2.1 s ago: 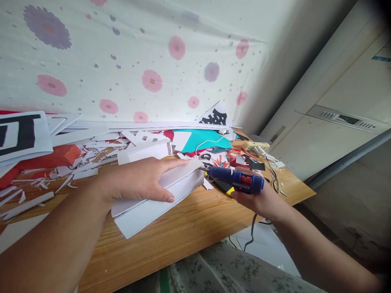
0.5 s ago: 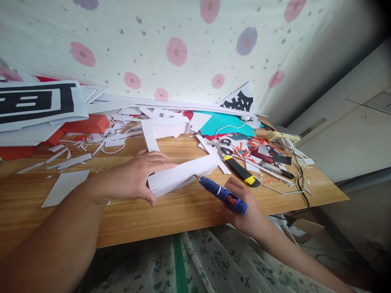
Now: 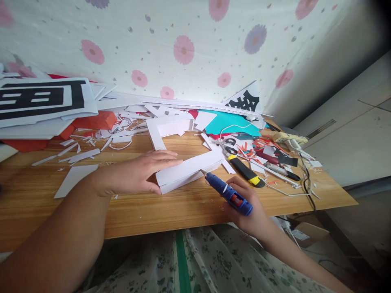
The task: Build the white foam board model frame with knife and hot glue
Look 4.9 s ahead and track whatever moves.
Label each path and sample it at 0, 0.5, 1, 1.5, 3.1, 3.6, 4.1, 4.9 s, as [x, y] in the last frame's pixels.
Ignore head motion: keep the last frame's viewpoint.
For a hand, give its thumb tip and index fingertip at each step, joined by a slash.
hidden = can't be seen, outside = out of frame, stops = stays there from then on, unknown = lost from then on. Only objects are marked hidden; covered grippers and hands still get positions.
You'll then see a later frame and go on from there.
blue hot glue gun: [229, 193] [213, 209] [206, 214] [203, 217] [353, 190] [348, 186] [343, 182] [343, 182]
left hand: [165, 194]/[182, 162] [171, 193]/[187, 171] [174, 191]/[186, 173] [173, 194]/[185, 172] [186, 177]/[191, 160] unknown
right hand: [225, 204]/[230, 205] [214, 222]/[216, 220] [208, 225]/[213, 223] [205, 228]/[206, 224] [328, 186]/[335, 185] unknown

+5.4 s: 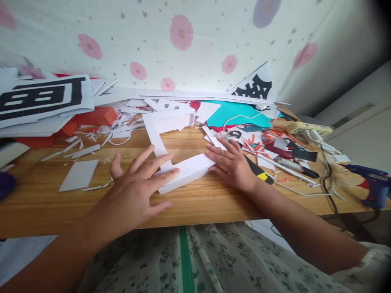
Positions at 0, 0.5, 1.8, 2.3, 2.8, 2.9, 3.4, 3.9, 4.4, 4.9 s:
white foam board frame: [161, 152] [160, 152] [159, 148] [160, 150] [159, 148] [159, 147] [160, 149] [160, 146] stops
left hand: [163, 191]/[177, 173] [166, 183]/[175, 177] [167, 182]/[192, 170] [169, 183]/[194, 168] [172, 184]/[191, 170] [169, 184]/[192, 170] [165, 183]/[193, 168] [166, 181]/[193, 170] stops
right hand: [210, 166]/[204, 153] [210, 166]/[204, 154] [210, 164]/[203, 154] [176, 190]/[190, 160] [165, 187]/[188, 159] [167, 185]/[187, 160] [196, 172]/[194, 160] [211, 165]/[208, 152] [223, 160]/[218, 151] [226, 160]/[221, 154]

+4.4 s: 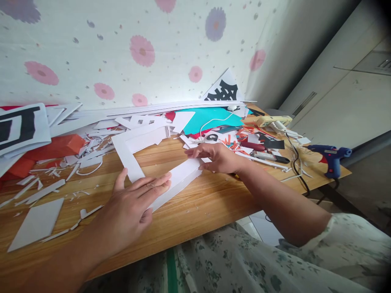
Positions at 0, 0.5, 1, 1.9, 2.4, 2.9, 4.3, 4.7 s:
white foam board frame: [133, 168] [133, 167] [133, 167] [140, 175] [139, 168] stops
left hand: [145, 203]/[171, 185] [144, 203]/[170, 184] [162, 195]/[173, 186] [188, 171]/[190, 164] stops
right hand: [201, 168]/[194, 161] [204, 168]/[197, 163] [205, 166]/[196, 165] [202, 171]/[199, 166] [202, 168]/[199, 167] [204, 164]/[198, 167] [206, 164]/[203, 163] [208, 153]/[208, 158]

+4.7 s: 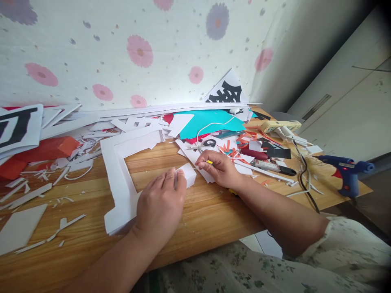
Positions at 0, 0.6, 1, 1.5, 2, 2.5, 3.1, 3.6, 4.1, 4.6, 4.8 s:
white foam board frame: [121, 181] [121, 181] [122, 183] [118, 181] [116, 180] [116, 179] [115, 178] [112, 180] stops
left hand: [177, 183]/[180, 173] [178, 182]/[181, 174] [175, 184]/[178, 183] [165, 191]/[173, 185] [164, 191]/[173, 185] [165, 193]/[174, 184] [166, 199]/[175, 185] [183, 216]/[178, 183] [188, 219]/[176, 184] [181, 219]/[177, 185] [176, 221]/[177, 191]
right hand: [199, 164]/[199, 168] [193, 183]/[187, 178] [188, 179]/[190, 185] [188, 181]/[188, 185] [190, 179]/[187, 182] [184, 185]/[182, 186] [179, 192]/[179, 184] [177, 195]/[176, 184] [171, 211]/[167, 201] [181, 199]/[177, 191] [165, 206]/[166, 191]

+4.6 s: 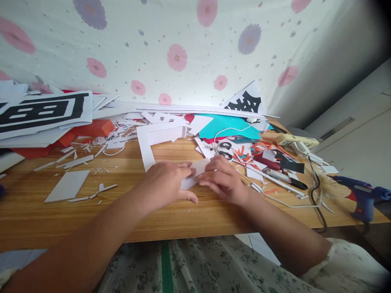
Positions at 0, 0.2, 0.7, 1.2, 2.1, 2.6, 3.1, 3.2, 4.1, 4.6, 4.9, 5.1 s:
left hand: [198, 201]/[195, 174] [193, 203]/[195, 178] [188, 200]/[191, 178] [188, 198]/[193, 177] [187, 196]/[196, 173] [187, 194]/[195, 173] [186, 192]/[196, 173] [186, 192]/[194, 174] [186, 188]/[188, 181] [189, 188]/[191, 178] stops
right hand: [204, 182]/[202, 175] [188, 186]/[190, 174] [192, 179]/[189, 179] [192, 185]/[188, 182] [203, 180]/[197, 174] [194, 181]/[194, 182] [198, 171]/[196, 172] [194, 174]/[191, 173] [223, 153]/[219, 152] [220, 151]/[224, 156] [221, 150]/[220, 153] [222, 153]/[226, 159]

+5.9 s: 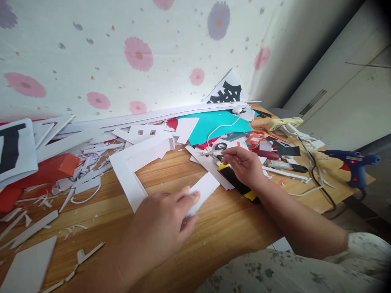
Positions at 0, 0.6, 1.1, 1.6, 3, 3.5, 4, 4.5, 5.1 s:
white foam board frame: [134, 190] [132, 190] [133, 193] [131, 189] [137, 204] [135, 203] [135, 203] [132, 208] [142, 203]
left hand: [191, 213]/[199, 195] [192, 206]/[200, 196] [195, 203]/[201, 202] [164, 226]/[177, 223] [119, 287]/[117, 282] outside outside [137, 247]/[140, 243] [150, 233]/[143, 241]
right hand: [226, 155]/[221, 156] [204, 180]/[213, 185] [193, 164]/[185, 157] [175, 168]/[173, 159] [144, 200]/[139, 188] [144, 200]/[142, 191] [145, 200]/[143, 192] [141, 203]/[142, 192] [176, 174]/[170, 165]

